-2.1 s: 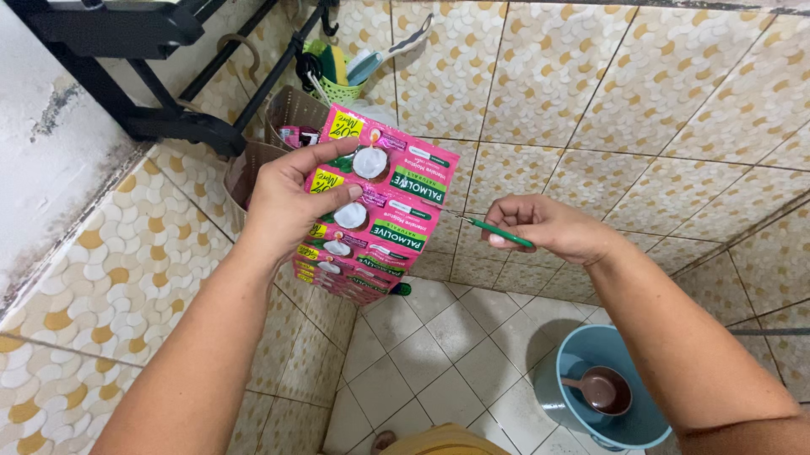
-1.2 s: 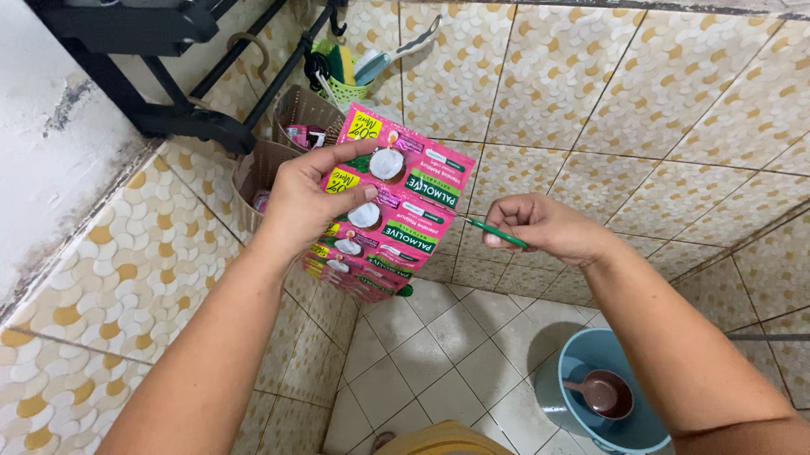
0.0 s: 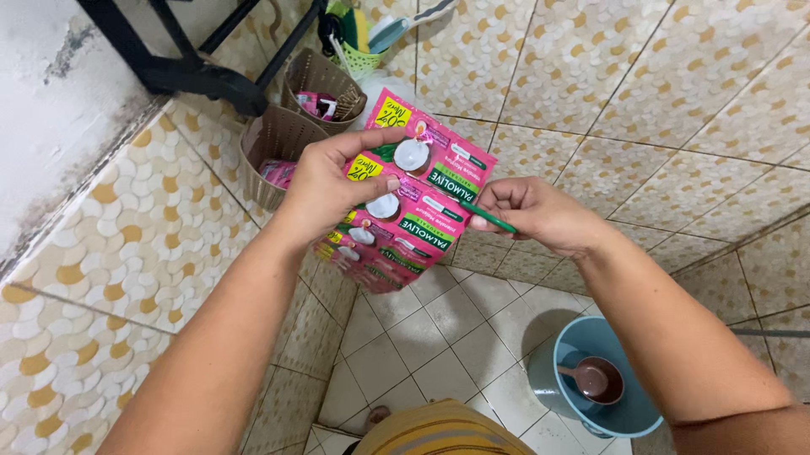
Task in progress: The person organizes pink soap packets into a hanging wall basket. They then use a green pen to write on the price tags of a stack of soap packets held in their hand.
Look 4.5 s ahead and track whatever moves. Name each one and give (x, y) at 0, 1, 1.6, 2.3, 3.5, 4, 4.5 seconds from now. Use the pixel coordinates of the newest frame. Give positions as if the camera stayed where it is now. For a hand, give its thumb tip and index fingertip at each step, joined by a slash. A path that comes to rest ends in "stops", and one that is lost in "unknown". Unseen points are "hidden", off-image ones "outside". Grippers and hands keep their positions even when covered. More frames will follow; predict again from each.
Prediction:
strip of pink Palmolive sachets: (402, 209) (401, 218) (405, 221) (417, 228) (416, 194) (452, 187) (427, 196)
green-handled scissors: (471, 209) (467, 204) (456, 208) (449, 203) (479, 146) (514, 126) (542, 166)
single pink Palmolive sachet: (428, 152) (432, 161) (439, 166) (449, 167) (337, 75) (320, 124) (304, 169)
left hand: (397, 187)/(404, 134) (400, 190)/(409, 139) (397, 194)/(417, 150) (411, 196)/(431, 151) (341, 106)/(334, 77) (347, 173)/(328, 127) (421, 173)/(428, 132)
right hand: (476, 223)/(490, 225) (468, 216)/(483, 218) (463, 225)/(478, 227) (455, 221)/(468, 225) (459, 168)/(483, 138) (486, 154)/(512, 125) (540, 189)/(538, 180)

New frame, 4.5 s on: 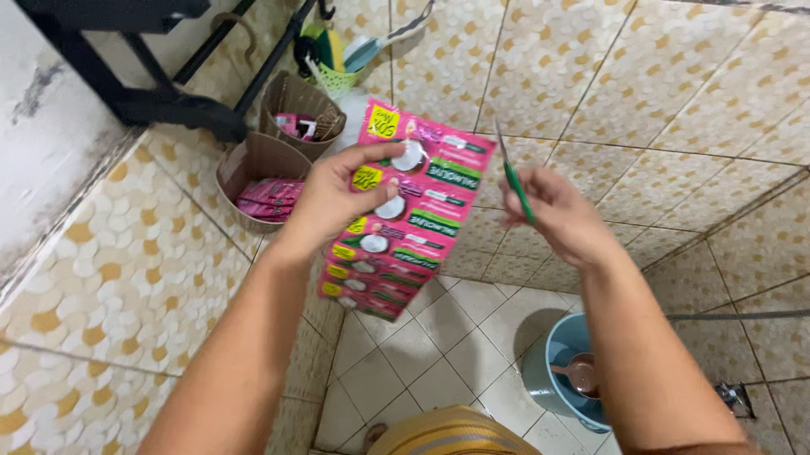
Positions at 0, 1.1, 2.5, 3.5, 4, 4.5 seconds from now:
strip of pink Palmolive sachets: (402, 212) (434, 198) (417, 210) (398, 230) (389, 233) (392, 236)
green-handled scissors: (511, 174) (522, 236) (491, 230) (456, 240) (450, 236) (450, 244)
single pink Palmolive sachet: (428, 152) (453, 155) (440, 163) (415, 185) (410, 190) (412, 198)
left hand: (395, 190)/(399, 149) (418, 193)/(427, 151) (410, 204)/(421, 158) (396, 222)/(400, 157) (391, 223)/(395, 161) (394, 231)/(398, 166)
right hand: (511, 197)/(509, 188) (535, 253)/(525, 255) (499, 241)/(510, 246) (461, 250)/(461, 252) (453, 248)/(460, 251) (451, 254)/(463, 258)

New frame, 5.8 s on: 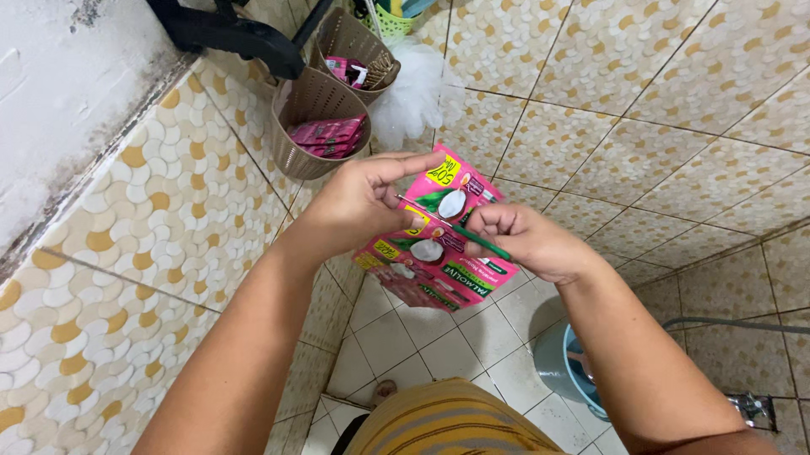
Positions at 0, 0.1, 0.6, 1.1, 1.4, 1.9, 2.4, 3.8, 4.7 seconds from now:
strip of pink Palmolive sachets: (438, 246) (437, 247) (433, 248) (418, 232) (442, 223) (467, 207) (433, 204) (442, 167) (436, 167)
green-handled scissors: (463, 233) (462, 233) (489, 216) (479, 194) (513, 176) (517, 160) (542, 172) (532, 212) (528, 216)
single pink Palmolive sachet: (456, 195) (456, 194) (447, 169) (401, 131) (292, 30) (325, 143) stops
single pink Palmolive sachet: hidden hidden hidden hidden hidden hidden (445, 166) (462, 123) (455, 127)
left hand: (406, 225)/(440, 157) (407, 226)/(440, 158) (420, 213)/(432, 140) (411, 164)/(395, 100) (299, 91)/(311, 56) (414, 177)/(401, 115) (409, 191)/(415, 159) (422, 166)/(432, 110) (415, 171)/(425, 114)
right hand: (472, 247)/(483, 249) (474, 246)/(482, 249) (482, 241)/(472, 211) (470, 217)/(487, 183) (490, 202)/(514, 169) (489, 193)/(509, 153) (533, 192)/(531, 177) (538, 230)/(527, 224) (535, 233)/(524, 227)

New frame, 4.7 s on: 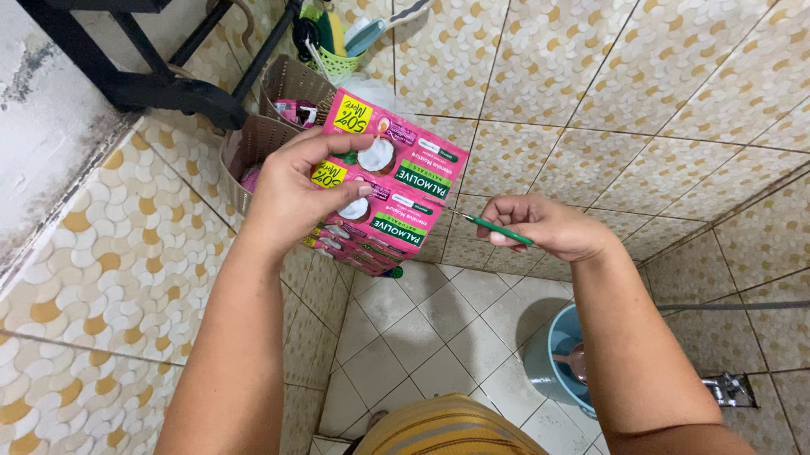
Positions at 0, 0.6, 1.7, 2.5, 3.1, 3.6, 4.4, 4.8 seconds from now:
strip of pink Palmolive sachets: (386, 190) (384, 191) (378, 197) (377, 206) (381, 222) (391, 231) (388, 242) (385, 259)
green-handled scissors: (485, 225) (483, 223) (484, 224) (474, 234) (462, 234) (455, 238) (443, 246) (436, 250)
single pink Palmolive sachet: (397, 152) (394, 153) (388, 153) (388, 164) (397, 180) (402, 190) (403, 205) (399, 212)
left hand: (367, 196)/(368, 143) (364, 198)/(366, 146) (361, 199)/(360, 144) (360, 206)/(363, 157) (374, 221)/(376, 175) (384, 231)/(387, 187) (378, 240)/(386, 199) (382, 248)/(392, 207)
right hand: (493, 240)/(484, 235) (491, 239)/(483, 236) (490, 239)/(482, 235) (484, 244)/(483, 246) (467, 248)/(472, 247) (458, 252)/(469, 252) (449, 257)/(459, 257) (441, 263)/(447, 261)

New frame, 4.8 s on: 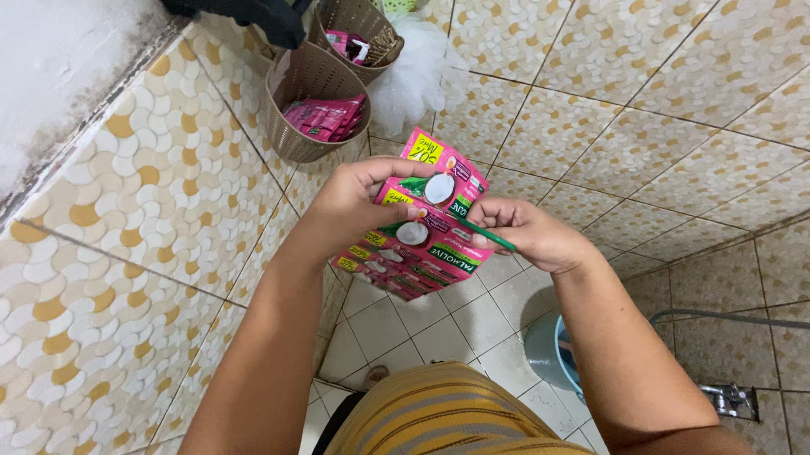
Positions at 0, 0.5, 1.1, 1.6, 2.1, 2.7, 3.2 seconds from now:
strip of pink Palmolive sachets: (420, 227) (431, 233) (434, 243) (436, 259) (438, 207) (457, 186) (434, 192)
green-handled scissors: (471, 226) (460, 228) (458, 230) (456, 225) (511, 171) (545, 152) (526, 138)
single pink Palmolive sachet: (445, 179) (446, 185) (445, 187) (453, 184) (412, 130) (340, 112) (304, 131)
left hand: (419, 216)/(436, 173) (418, 227)/(439, 182) (420, 233)/(442, 176) (430, 240)/(446, 173) (423, 169)/(408, 117) (328, 124)/(322, 96) (416, 188)/(422, 161)
right hand: (474, 241)/(480, 239) (464, 239)/(469, 240) (462, 241)/(471, 243) (469, 238)/(475, 242) (478, 199)/(498, 162) (506, 175)/(531, 149) (498, 169)/(502, 150)

